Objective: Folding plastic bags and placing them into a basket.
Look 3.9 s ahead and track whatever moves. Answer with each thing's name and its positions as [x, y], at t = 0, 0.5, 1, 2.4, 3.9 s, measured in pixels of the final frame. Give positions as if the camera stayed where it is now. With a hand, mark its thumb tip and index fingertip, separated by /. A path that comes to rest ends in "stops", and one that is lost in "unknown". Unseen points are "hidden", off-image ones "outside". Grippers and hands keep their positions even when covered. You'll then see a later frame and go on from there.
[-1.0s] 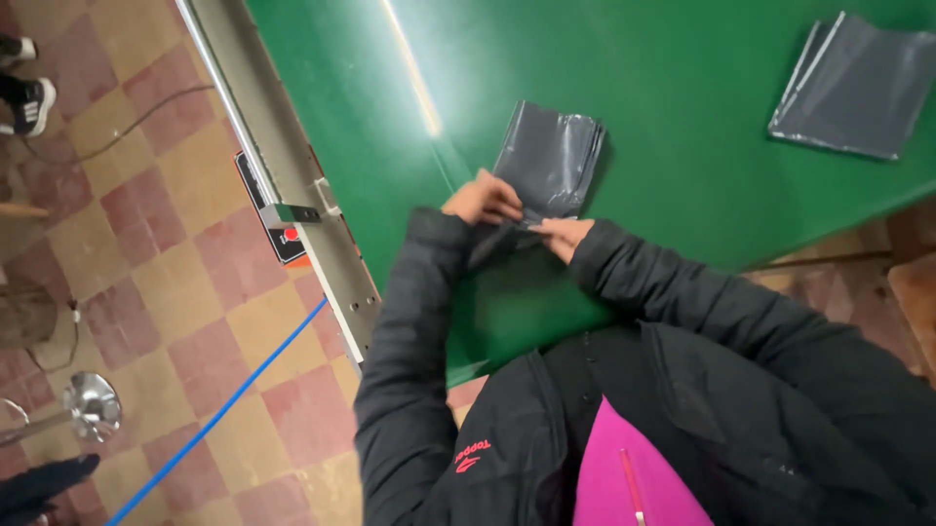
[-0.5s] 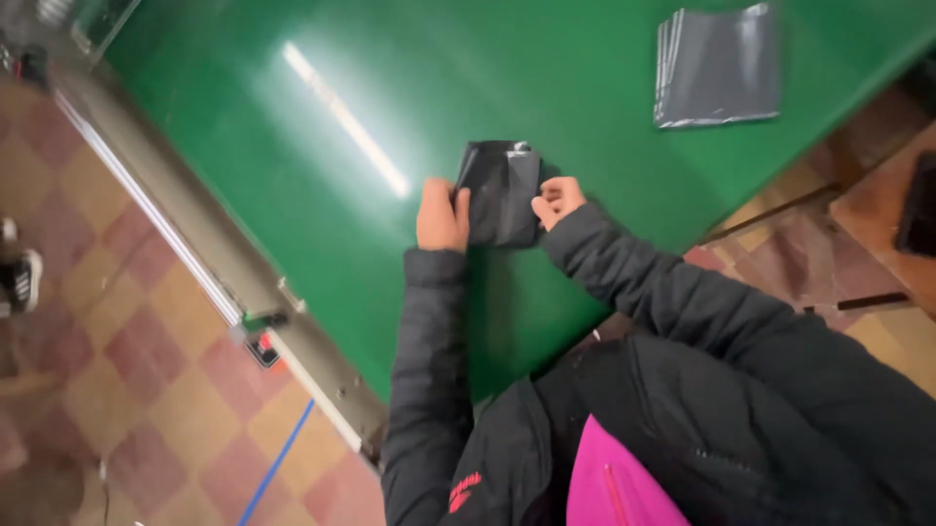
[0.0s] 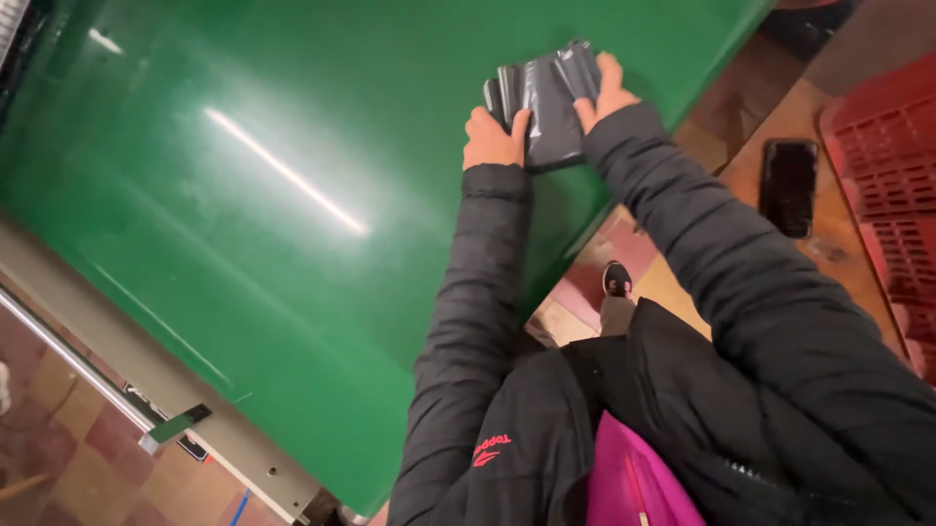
dark gray plastic bag: [547, 111] [610, 156] outside hidden hidden
dark gray plastic bag: [505, 99] [722, 114] outside hidden hidden
dark gray plastic bag: hidden hidden outside [453, 160] [451, 146]
left hand: [525, 109]/[490, 115] [574, 165]/[568, 145] [527, 130]/[479, 85] [479, 277]/[474, 267] [358, 169]/[410, 133]
right hand: [579, 100]/[608, 50] [618, 168]/[636, 69] outside [588, 201]/[570, 176] [470, 72]/[452, 61]

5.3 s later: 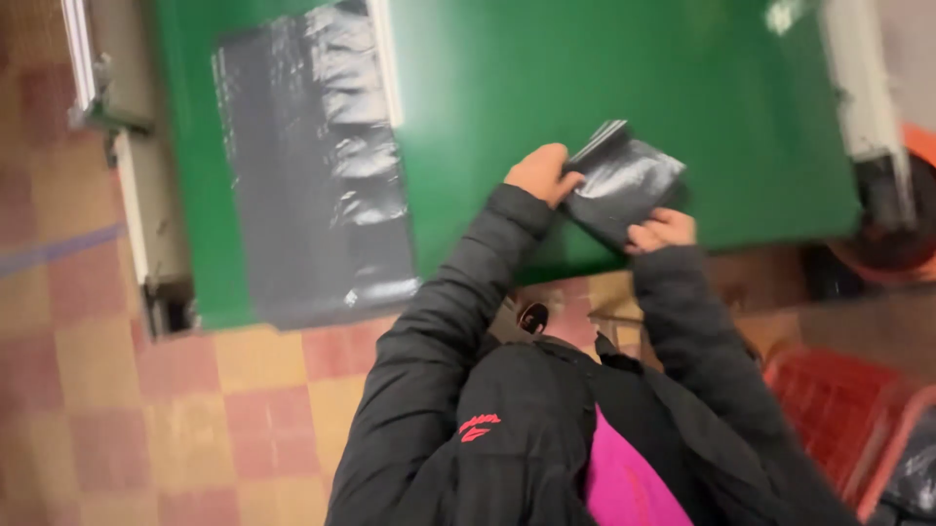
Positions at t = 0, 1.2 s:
dark gray plastic bag: [623, 186] [615, 299]
dark gray plastic bag: [314, 168] [392, 212]
left hand: [576, 176]/[553, 168] [260, 218]/[288, 216]
right hand: [630, 232]/[637, 233] [473, 224]/[462, 206]

